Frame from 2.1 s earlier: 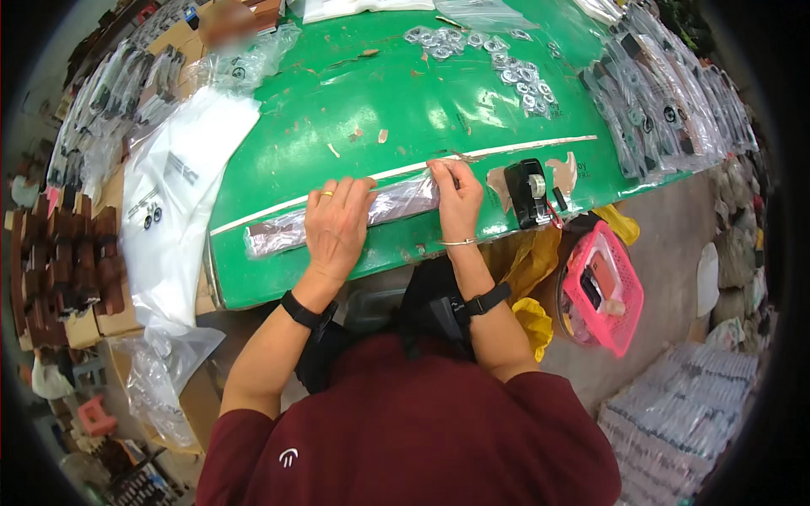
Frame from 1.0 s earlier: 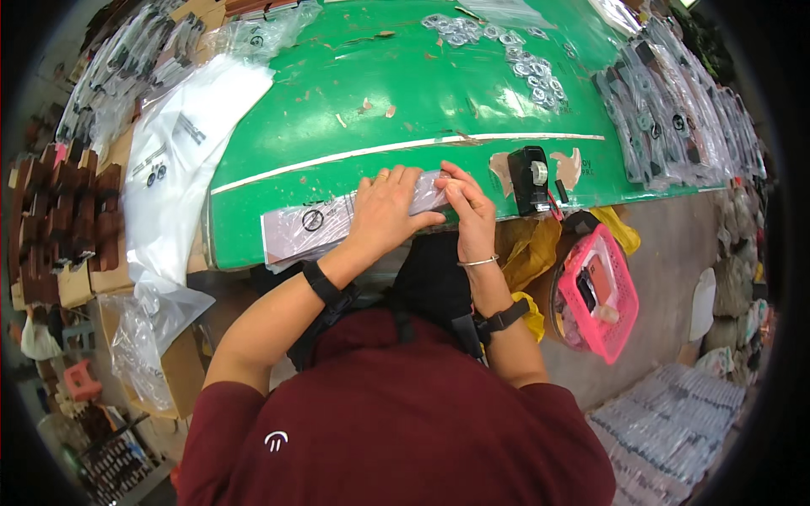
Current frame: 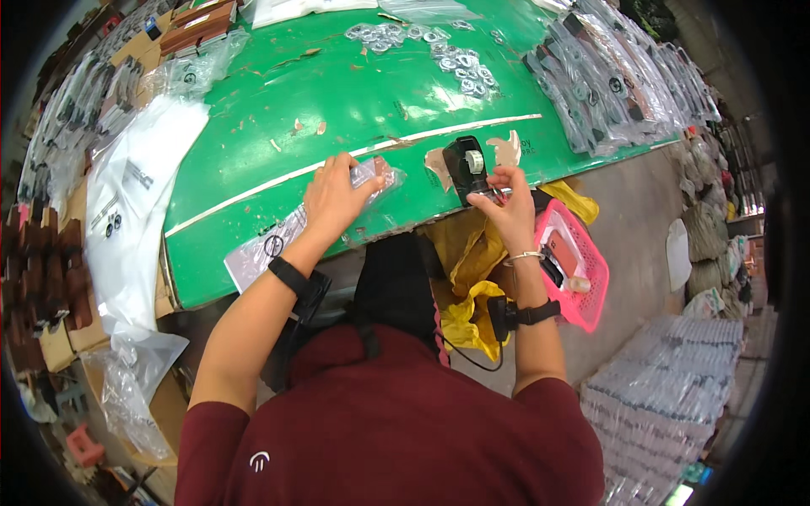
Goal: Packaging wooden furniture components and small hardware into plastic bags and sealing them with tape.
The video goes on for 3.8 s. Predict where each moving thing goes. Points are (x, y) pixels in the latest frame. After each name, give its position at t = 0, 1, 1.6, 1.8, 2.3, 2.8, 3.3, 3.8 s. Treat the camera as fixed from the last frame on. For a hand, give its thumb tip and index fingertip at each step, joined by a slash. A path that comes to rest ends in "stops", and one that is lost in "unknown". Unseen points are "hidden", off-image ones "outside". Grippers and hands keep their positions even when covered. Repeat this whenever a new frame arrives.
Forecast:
left hand: (383, 185)/(353, 172) (383, 180)/(359, 164) (382, 180)/(388, 167) (384, 180)/(392, 162) (391, 177)/(399, 155) (394, 182)/(394, 143) (392, 180)/(388, 132) (387, 200)/(381, 158)
right hand: (475, 193)/(497, 172) (493, 216)/(492, 210) (484, 208)/(483, 209) (483, 207)/(485, 211) (447, 213)/(445, 213) (388, 167)/(395, 170) (389, 167)/(415, 157) (384, 172)/(405, 164)

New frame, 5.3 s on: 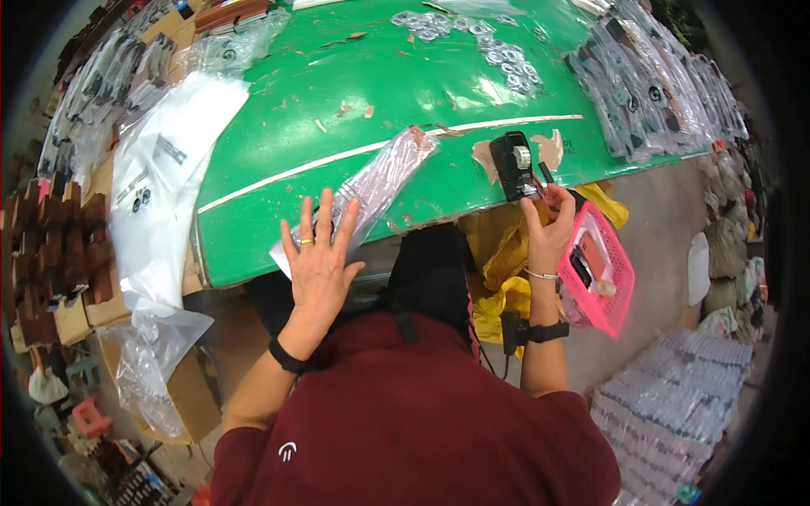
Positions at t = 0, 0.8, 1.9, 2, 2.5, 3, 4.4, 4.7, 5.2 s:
plastic-wrapped wooden parts package: (361, 200) (365, 200) (357, 199) (356, 201) (357, 200) (351, 196) (310, 170) (312, 191) (322, 190)
left hand: (358, 268)/(356, 201) (349, 240)/(359, 192) (351, 241)/(343, 191) (353, 241)/(344, 190) (347, 241)/(372, 201) (353, 234)/(370, 193) (301, 203)/(289, 183) (299, 205)/(309, 197) (318, 248)/(307, 202)
right hand: (523, 200)/(545, 188) (524, 173)/(544, 162) (403, 214)/(405, 213) (385, 211)/(388, 211) (382, 211)/(393, 215) (396, 221)/(404, 200) (317, 240)/(342, 173) (324, 243)/(340, 177) (379, 231)/(373, 173)

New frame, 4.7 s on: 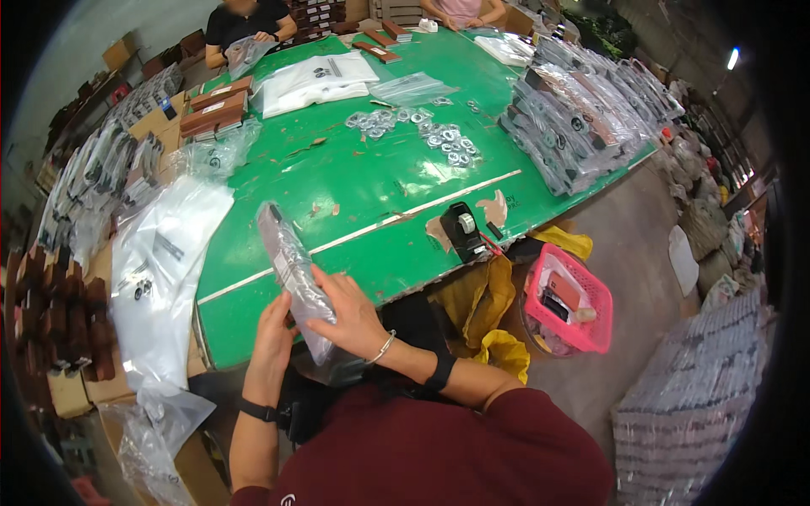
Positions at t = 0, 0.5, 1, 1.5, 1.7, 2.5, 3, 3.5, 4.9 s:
plastic-wrapped wooden parts package: (297, 278) (309, 276) (383, 275) (506, 157) (516, 156) stops
bunch of bagged metal washers: (449, 143) (449, 143) (449, 143) (449, 143) (449, 143) (434, 143) (380, 146) stops
left hand: (287, 294)/(295, 287) (307, 327)/(293, 290) (324, 254)/(322, 204) (349, 292)/(346, 270) (330, 308)/(327, 288) (328, 306)/(327, 287) (327, 312)/(329, 294) (343, 292)/(345, 271) (183, 458)/(179, 457)
right hand: (312, 324)/(319, 266) (356, 305)/(344, 258) (462, 262)/(454, 220) (522, 200)/(537, 171) (532, 202)/(531, 176) (450, 181)/(431, 136) (441, 126)/(450, 107) (436, 139)/(434, 127) (289, 322)/(278, 315)

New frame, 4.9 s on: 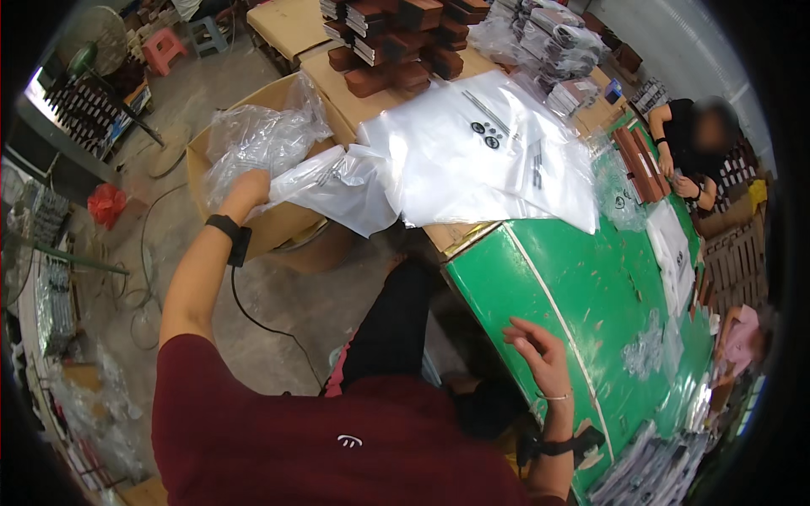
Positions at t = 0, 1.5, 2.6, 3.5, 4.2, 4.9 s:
small clear plastic bag: (304, 181) (533, 326) (542, 318) (536, 331) (558, 322) (550, 334)
brown wooden piece with white label: hidden hidden hidden outside outside (579, 304)
brown wooden piece: hidden hidden hidden outside outside (588, 324)
left hand: (273, 192)/(269, 184) (510, 340)/(548, 317) (512, 356)/(544, 302) outside outside (474, 339)/(514, 327)
right hand: (518, 341)/(514, 322) (580, 325)/(576, 330) (543, 315)/(560, 292) (563, 341)/(582, 324) (581, 299)/(631, 275) (545, 359)/(586, 341)

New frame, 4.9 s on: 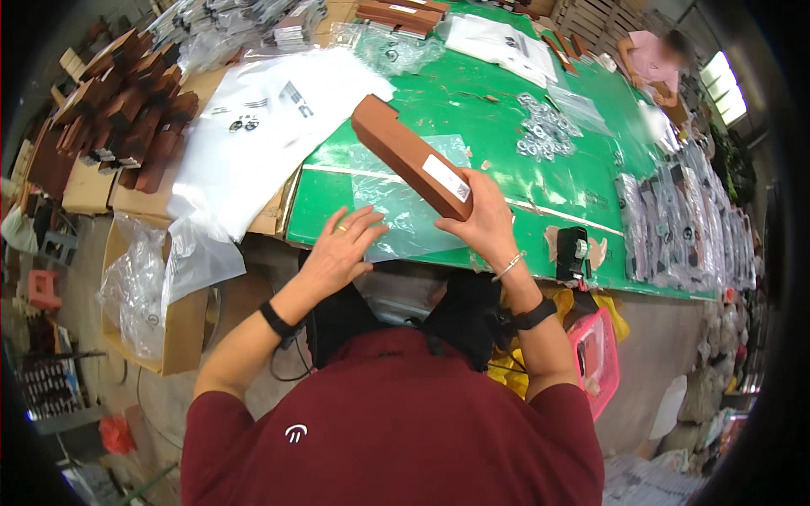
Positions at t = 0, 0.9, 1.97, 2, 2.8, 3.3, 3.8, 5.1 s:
small clear plastic bag: (408, 202) (409, 182) (424, 169) (426, 170) (407, 224) (435, 220) stops
brown wooden piece with white label: (411, 157) (405, 162) (477, 144) (484, 144) (397, 188) (425, 191) stops
brown wooden piece: (406, 166) (401, 194) stops
large clear printed plastic bag: hidden hidden hidden hidden hidden hidden (252, 143) (291, 119)
left hand: (369, 264)/(382, 225) (361, 159)/(359, 147) (406, 157)/(400, 131) (412, 157)/(404, 130) (388, 256)/(397, 250) (258, 169)/(252, 160) (193, 237)/(178, 207) (278, 140)/(293, 140)
right hand: (440, 222)/(457, 174) (432, 228)/(452, 178) (475, 216)/(504, 177) (478, 215)/(506, 178) (420, 232)/(437, 176) (448, 231)/(452, 180) (451, 184)/(452, 149) (351, 122)/(358, 118)

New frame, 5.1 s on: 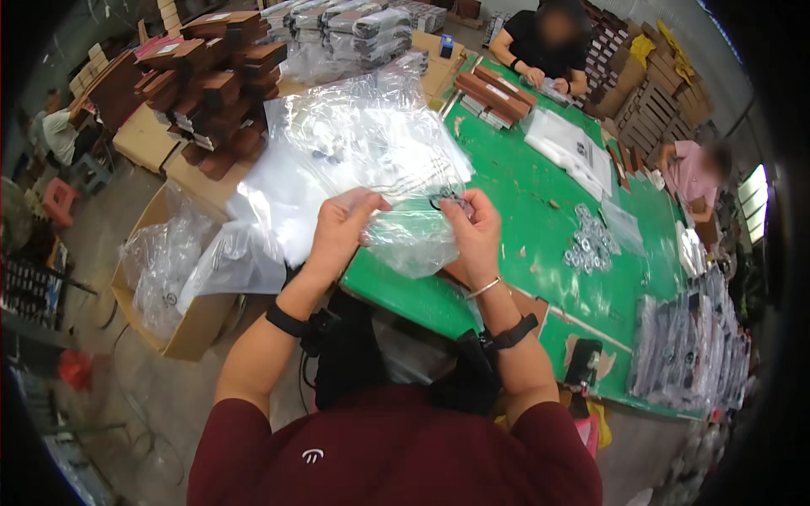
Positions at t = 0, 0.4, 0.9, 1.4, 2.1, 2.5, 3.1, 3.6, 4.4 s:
large clear printed plastic bag: (380, 171) (350, 227) (372, 257) (360, 268) (356, 307) (364, 263) hidden hidden hidden
thin plastic strip: hidden hidden hidden hidden (329, 295) (223, 270) (312, 275) (479, 342) (580, 408)
left hand: (376, 195)/(387, 199) (303, 184)/(325, 182) (359, 268)/(363, 254) (336, 260)/(353, 266) (302, 318)/(313, 334) (220, 276)/(225, 264) (308, 301)/(290, 251) (405, 350)/(418, 319) (420, 327)/(431, 312)
right hand: (443, 202)/(450, 200) (416, 259)/(413, 253) (424, 279)/(418, 282) (409, 303)/(431, 263) (387, 256)/(373, 250) (424, 210)/(412, 198) (341, 262)/(343, 244) (501, 340)/(496, 340) (582, 404)/(579, 407)

